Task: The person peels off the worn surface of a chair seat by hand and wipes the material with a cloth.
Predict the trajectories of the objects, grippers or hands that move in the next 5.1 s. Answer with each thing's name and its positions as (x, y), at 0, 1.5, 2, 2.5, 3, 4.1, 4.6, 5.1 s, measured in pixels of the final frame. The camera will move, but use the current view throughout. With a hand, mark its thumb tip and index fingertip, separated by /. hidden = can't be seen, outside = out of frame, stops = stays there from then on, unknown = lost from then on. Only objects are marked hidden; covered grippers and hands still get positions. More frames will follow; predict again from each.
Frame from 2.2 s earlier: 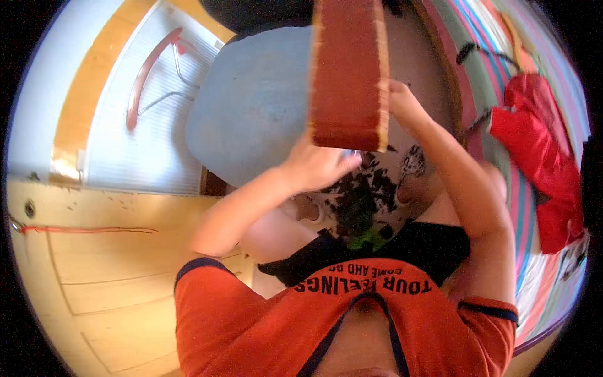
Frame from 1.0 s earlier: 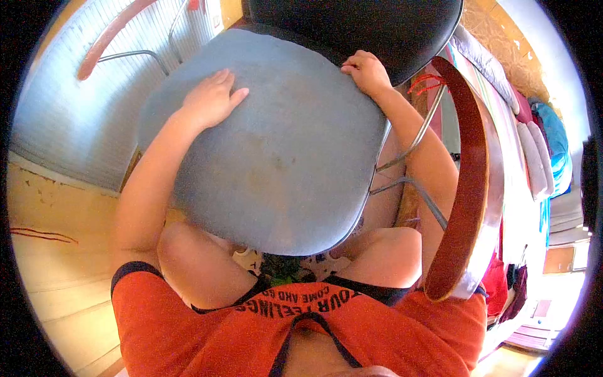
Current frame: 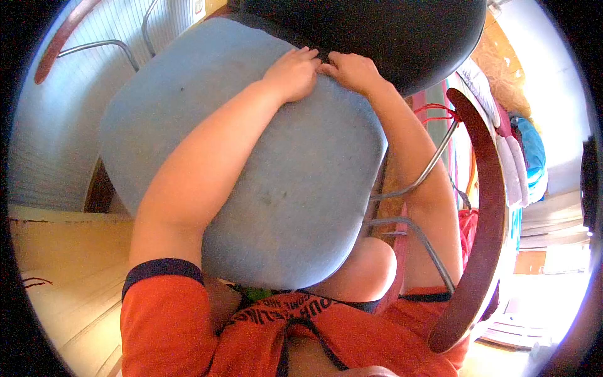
left hand: (314, 71)/(317, 57) (313, 68)/(316, 56) (316, 68)/(319, 59) (316, 67)/(320, 58) (315, 67)/(317, 59) (213, 4)/(210, 6) (299, 49)/(298, 35) (211, 9)/(204, 10)
right hand: (321, 67)/(334, 63) (344, 211)/(343, 214) (385, 110)/(387, 117) (382, 106)/(386, 112) (353, 206)/(353, 204) (355, 82)/(350, 67) (355, 82)/(349, 72) (356, 81)/(349, 73)

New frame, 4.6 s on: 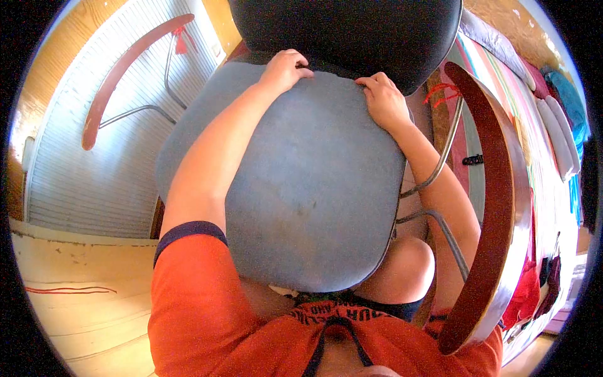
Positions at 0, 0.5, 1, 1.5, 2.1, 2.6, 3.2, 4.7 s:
left hand: (311, 73)/(306, 60) (225, 57)/(219, 59) (299, 64)/(295, 63) (330, 62)/(327, 58) (351, 73)/(345, 71) (396, 94)/(390, 92) (294, 64)/(292, 53) (235, 55)/(231, 56)
right hand: (368, 90)/(360, 82) (368, 89)/(360, 82) (367, 88)/(359, 83) (379, 82)/(374, 75) (391, 82)/(390, 72) (404, 79)/(406, 67) (383, 83)/(381, 74) (367, 80)/(365, 74)

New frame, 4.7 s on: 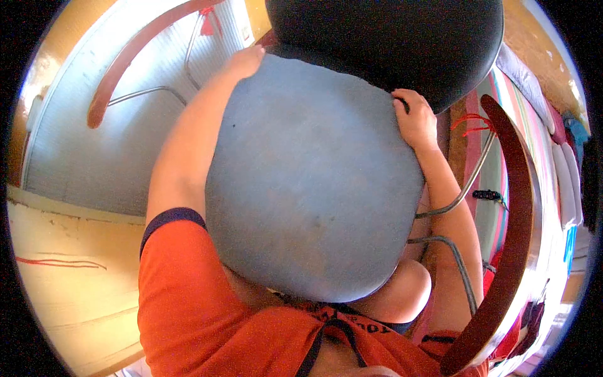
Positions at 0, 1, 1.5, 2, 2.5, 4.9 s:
office chair with blue seat and black backrest: (309, 174) (315, 169) (311, 160) (295, 187) (294, 178) (343, 61)
left hand: (265, 46)/(260, 46) (266, 58)/(260, 45) (258, 257)/(267, 242) (277, 208)/(276, 159) (240, 188)/(240, 147) unknown
right hand: (399, 101)/(398, 94) (407, 79)/(404, 74) (461, 161)/(457, 158) (318, 219)/(329, 170) (338, 273)/(326, 226) unknown

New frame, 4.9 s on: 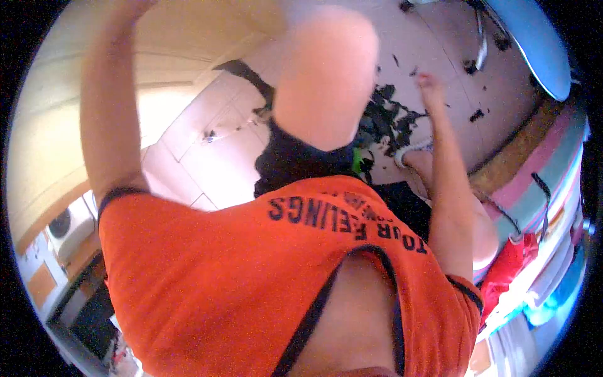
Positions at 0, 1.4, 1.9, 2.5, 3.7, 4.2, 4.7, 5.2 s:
dark green cloth: (375, 121) (393, 96) (409, 79) (457, 104) (428, 87) (467, 150) (572, 219) outside

